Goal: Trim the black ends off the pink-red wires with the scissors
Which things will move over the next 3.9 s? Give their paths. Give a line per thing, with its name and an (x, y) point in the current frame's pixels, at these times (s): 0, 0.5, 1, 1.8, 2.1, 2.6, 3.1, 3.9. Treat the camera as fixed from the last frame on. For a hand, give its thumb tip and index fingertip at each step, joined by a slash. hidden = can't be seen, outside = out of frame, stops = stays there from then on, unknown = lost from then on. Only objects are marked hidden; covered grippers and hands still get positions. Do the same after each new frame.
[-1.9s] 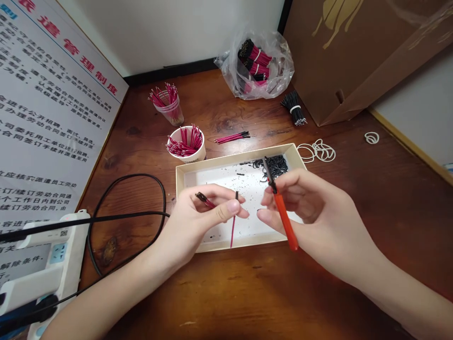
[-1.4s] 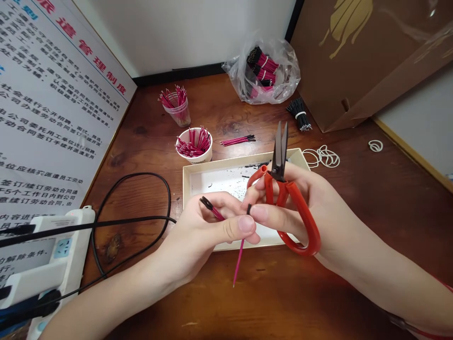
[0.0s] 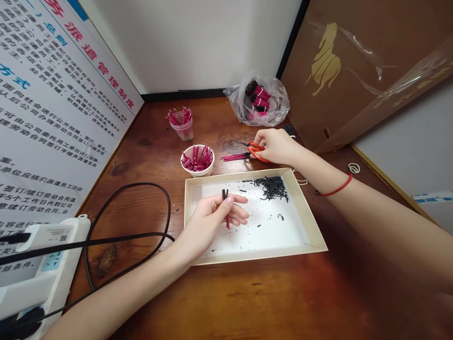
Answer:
red-handled scissors: (253, 149) (245, 186) (265, 198) (266, 224) stops
pink-red wire with black end: (226, 210) (230, 213) (210, 206) (204, 207) stops
left hand: (241, 193)/(247, 203) (250, 201)/(252, 215) (244, 208)/(238, 205) (238, 205)/(236, 205) stops
right hand: (252, 155)/(257, 149) (231, 204)/(245, 188) (242, 211)/(262, 203) (269, 225)/(268, 226) (267, 224)/(267, 228) stops

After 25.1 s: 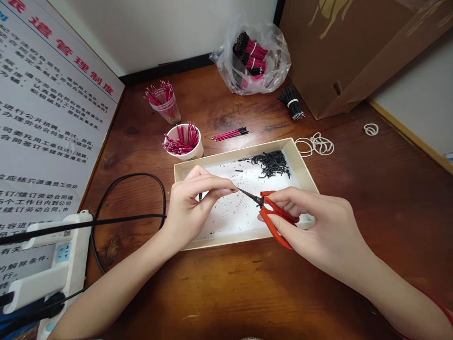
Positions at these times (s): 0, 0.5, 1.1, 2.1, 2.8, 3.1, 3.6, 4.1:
red-handled scissors: (267, 207) (272, 197) (269, 200) (276, 205) (287, 201) (249, 167) (280, 96) (243, 128)
pink-red wire with black end: (230, 191) (222, 175) (222, 199) (221, 192) (218, 195) (218, 199) (250, 116) hidden
pink-red wire with black end: (200, 196) (192, 187) (192, 187) (188, 179) (194, 179) (195, 182) (208, 173) (215, 179)
left hand: (228, 187)/(240, 191) (225, 178)/(227, 178) (231, 182)/(227, 184) (225, 175)/(222, 172) (225, 176)/(230, 174) (233, 181)/(230, 182) (216, 167)/(227, 163) (228, 170)/(240, 182)
right hand: (266, 209)/(266, 214) (275, 199)/(276, 199) (265, 204)/(267, 201) (275, 207)/(273, 201) (261, 198)/(274, 196) (232, 175)/(246, 163) (257, 120)/(271, 102) (233, 138)/(242, 127)

